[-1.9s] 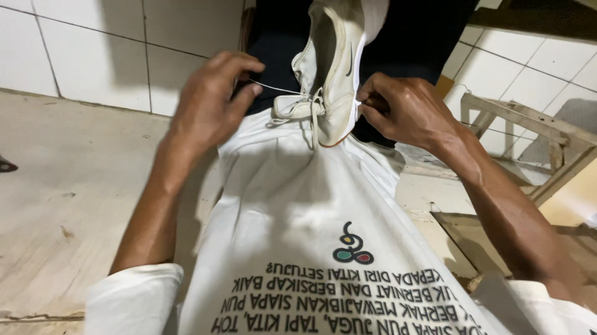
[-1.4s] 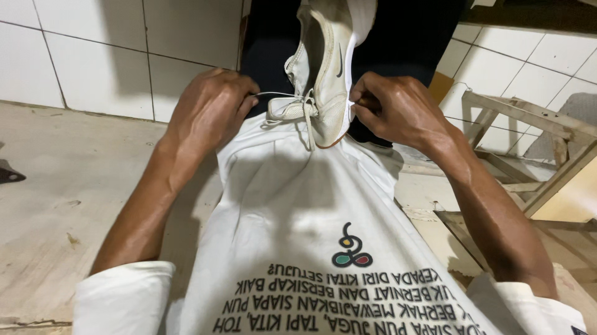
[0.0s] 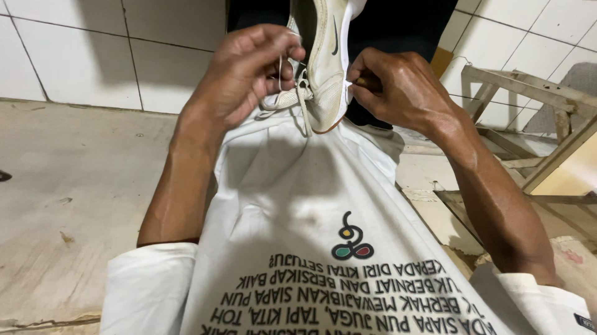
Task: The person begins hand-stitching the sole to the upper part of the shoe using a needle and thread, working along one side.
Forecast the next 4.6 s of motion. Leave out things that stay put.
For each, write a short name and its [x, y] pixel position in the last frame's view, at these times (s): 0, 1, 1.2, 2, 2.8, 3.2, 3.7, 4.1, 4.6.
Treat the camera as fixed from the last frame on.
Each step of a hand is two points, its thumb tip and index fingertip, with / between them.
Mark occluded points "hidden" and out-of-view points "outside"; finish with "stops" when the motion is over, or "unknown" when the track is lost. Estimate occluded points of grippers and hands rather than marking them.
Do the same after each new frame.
white Nike sneaker: [325, 65] [325, 63] [325, 63] [325, 65] [321, 69] [328, 70] [318, 62] [299, 86] [330, 67]
stitching awl needle: [358, 84] [363, 83] [362, 83] [361, 83] [359, 83] [358, 84] [359, 81] [360, 96] [381, 125]
white thread: [281, 67] [232, 52] [232, 51] [234, 52] [232, 57] [235, 59] [402, 110] stops
left hand: [291, 46]/[296, 47] [294, 88]/[290, 92] [301, 89]/[294, 93] [311, 94]/[301, 95] [305, 99]/[301, 99] [305, 95]/[303, 95] [333, 100]/[325, 78] [290, 88]/[299, 86] [352, 132]/[324, 47]
right hand: [357, 93]/[357, 84] [354, 96]/[357, 88] [354, 97]/[356, 87] [350, 99]/[357, 82] [346, 100]/[349, 80] [349, 96]/[342, 51] [348, 95]/[339, 65] [356, 120]/[339, 94] [361, 143]/[371, 104]

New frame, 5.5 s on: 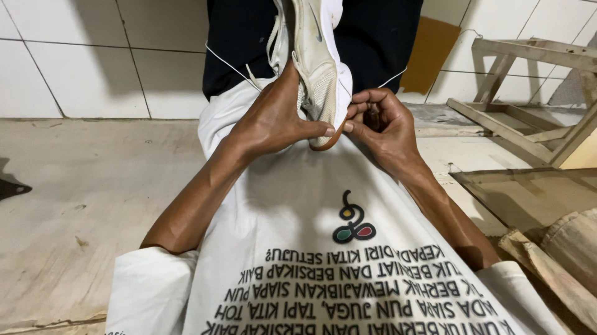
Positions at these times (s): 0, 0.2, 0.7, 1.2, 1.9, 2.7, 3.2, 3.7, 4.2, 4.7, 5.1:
white Nike sneaker: [319, 67] [321, 68] [326, 72] [327, 73] [330, 76] [336, 79] [333, 81] [332, 73] [327, 68] [312, 44] [312, 40]
stitching awl needle: [371, 114] [373, 116] [373, 122] hidden hidden [375, 142] [371, 137] [369, 137] [374, 136] [372, 142] [368, 133]
left hand: [333, 136]/[318, 71] [334, 139]/[318, 70] [335, 145]/[318, 66] [337, 147]/[323, 72] [338, 146]/[319, 92] [343, 144]/[324, 90] [335, 142]/[319, 87] [330, 139]/[328, 76] [331, 132]/[322, 72] [259, 33]/[310, 31] [264, 30]/[305, 34]
right hand: [344, 128]/[355, 105] [346, 132]/[358, 109] [347, 146]/[348, 132] [344, 143]/[344, 135] [347, 148]/[346, 141] [350, 149]/[353, 151] [349, 144]/[345, 147] [342, 146]/[343, 147] [345, 144]/[352, 145] [336, 145]/[347, 120] [308, 143]/[310, 114]

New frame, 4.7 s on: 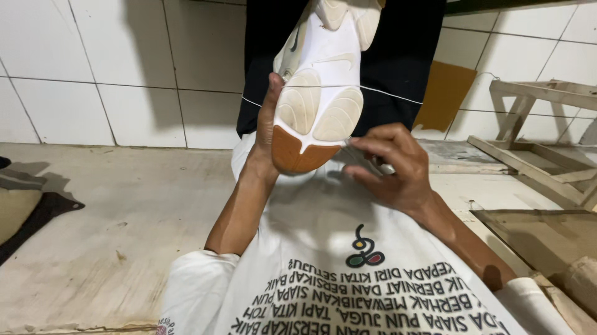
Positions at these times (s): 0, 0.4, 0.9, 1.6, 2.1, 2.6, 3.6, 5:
white Nike sneaker: [322, 84] [323, 80] [313, 74] [314, 76] [334, 75] [334, 81] [374, 106] [352, 118]
stitching awl needle: [381, 165] [375, 157] [368, 146] [364, 147] [383, 133] [381, 130] hidden [417, 93]
left hand: [278, 78]/[321, 74] [283, 75]/[317, 76] [281, 71]/[317, 73] [308, 81]/[310, 67] [345, 101]/[317, 99] [347, 101]/[325, 91] [363, 138]/[354, 111] [362, 128]/[369, 117]
right hand: [348, 169]/[356, 146] [322, 166]/[322, 141] [337, 150]/[346, 138] [341, 144]/[336, 131] [366, 141]/[360, 127] [363, 136]/[359, 123] [406, 142]/[404, 110] [404, 108]/[420, 67]

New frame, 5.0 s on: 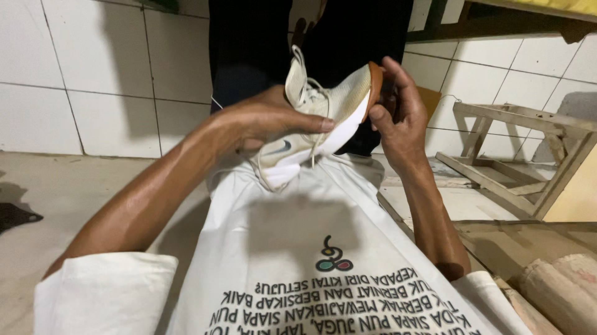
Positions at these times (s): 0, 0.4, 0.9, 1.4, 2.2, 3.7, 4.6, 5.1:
white Nike sneaker: [322, 121] [312, 110] [312, 114] [304, 114] [307, 117] [262, 88] [260, 92] [259, 94]
stitching awl needle: [387, 96] [388, 82] [391, 83] [377, 80] [381, 81] [341, 140] [325, 111] [319, 114]
white thread: [216, 103] [216, 103] [216, 103] [216, 103] [216, 103] [361, 94] [327, 96] [327, 96]
left hand: [334, 137]/[339, 118] [333, 134]/[335, 99] [335, 145]/[333, 98] [323, 140]/[324, 93] [330, 148]/[328, 108] [210, 141]/[226, 118] [281, 122]/[263, 118] [283, 122]/[263, 123]
right hand: [376, 113]/[389, 66] [360, 113]/[376, 41] [358, 119]/[377, 50] [353, 114]/[365, 45] [367, 108]/[367, 50] [315, 169]/[333, 113] [336, 122]/[331, 113] [331, 122]/[327, 117]

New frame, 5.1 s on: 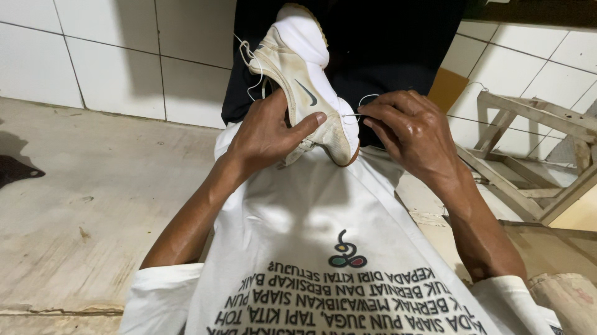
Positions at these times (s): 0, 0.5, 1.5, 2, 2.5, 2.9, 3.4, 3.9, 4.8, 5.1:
white Nike sneaker: [304, 87] [305, 87] [306, 88] [305, 88] [310, 88] [308, 88] [302, 86] [301, 88] [288, 90] [299, 88]
stitching awl needle: [354, 114] [353, 117] [354, 116] [359, 116] [359, 113] [359, 113] [357, 114] [356, 114] [320, 128] [341, 127]
white thread: [364, 99] [364, 99] [364, 99] [364, 99] [258, 79] [217, 67] [243, 76] [275, 113] [399, 111] [392, 107]
left hand: [322, 115]/[302, 116] [322, 116]/[304, 112] [323, 118]/[307, 113] [297, 159]/[284, 132] [261, 85]/[256, 85] [173, 62]/[167, 55] [286, 117]/[292, 118] [268, 127]/[268, 129] [295, 117]/[267, 138] [333, 111]/[294, 122]
right hand: [365, 124]/[362, 118] [364, 125]/[360, 120] [360, 127]/[356, 120] [352, 131]/[354, 104] [354, 127]/[352, 106] [352, 128]/[352, 107] [348, 134]/[349, 99] [346, 136]/[349, 102] [322, 142]/[310, 125] [337, 135]/[323, 119]

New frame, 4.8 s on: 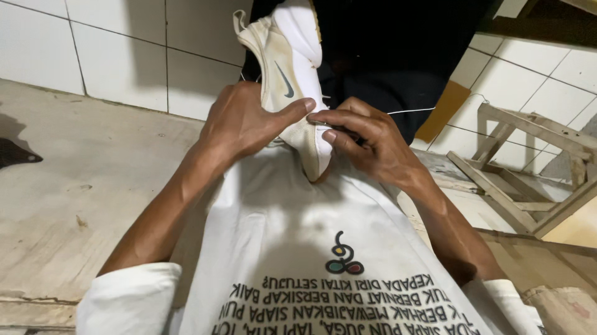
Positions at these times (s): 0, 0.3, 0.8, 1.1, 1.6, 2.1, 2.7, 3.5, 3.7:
white Nike sneaker: [294, 84] [305, 82] [309, 84] [309, 82] [308, 81] [309, 82] [306, 80] [290, 81] [294, 82]
stitching awl needle: [325, 125] [345, 125] [365, 117] [391, 119] [381, 113] [375, 129] [480, 127] [454, 139] [362, 114]
white thread: [406, 112] [399, 107] [355, 110] [364, 105] [363, 110] [358, 115] [414, 110] [379, 135] [390, 117]
left hand: [300, 112]/[270, 132] [339, 108]/[297, 118] [342, 102]/[296, 120] [337, 101]/[288, 123] [340, 100]/[293, 121] [341, 102]/[293, 122] [316, 106]/[290, 126] [280, 103]/[282, 117] [291, 100]/[296, 108]
right hand: [326, 139]/[314, 121] [341, 133]/[328, 116] [366, 130]/[354, 103] [397, 138]/[403, 113] [381, 120]/[386, 113] [364, 138]/[364, 127] [496, 122]/[499, 116] [439, 128]/[437, 123] [364, 133]/[353, 122]

